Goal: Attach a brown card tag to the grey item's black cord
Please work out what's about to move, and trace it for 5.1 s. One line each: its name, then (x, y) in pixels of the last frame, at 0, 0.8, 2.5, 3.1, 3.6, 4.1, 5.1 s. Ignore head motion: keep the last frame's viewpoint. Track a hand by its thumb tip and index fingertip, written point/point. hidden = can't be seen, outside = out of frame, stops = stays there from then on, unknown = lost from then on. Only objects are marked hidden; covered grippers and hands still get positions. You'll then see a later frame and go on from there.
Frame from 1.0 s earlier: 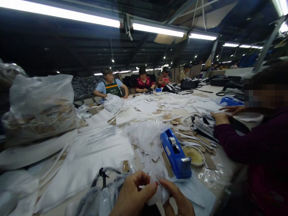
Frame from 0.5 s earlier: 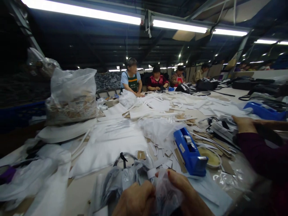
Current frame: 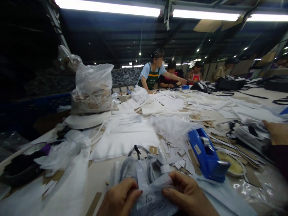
translucent plastic bag: (154, 198) (162, 204) (176, 130) stops
left hand: (135, 187)/(136, 196) (140, 173)/(144, 178) (115, 148)/(119, 149) (120, 154)/(122, 147) (127, 146)/(126, 139) (127, 136)/(128, 136) (99, 147)/(96, 144)
right hand: (166, 189)/(165, 187) (170, 191)/(171, 189) unknown

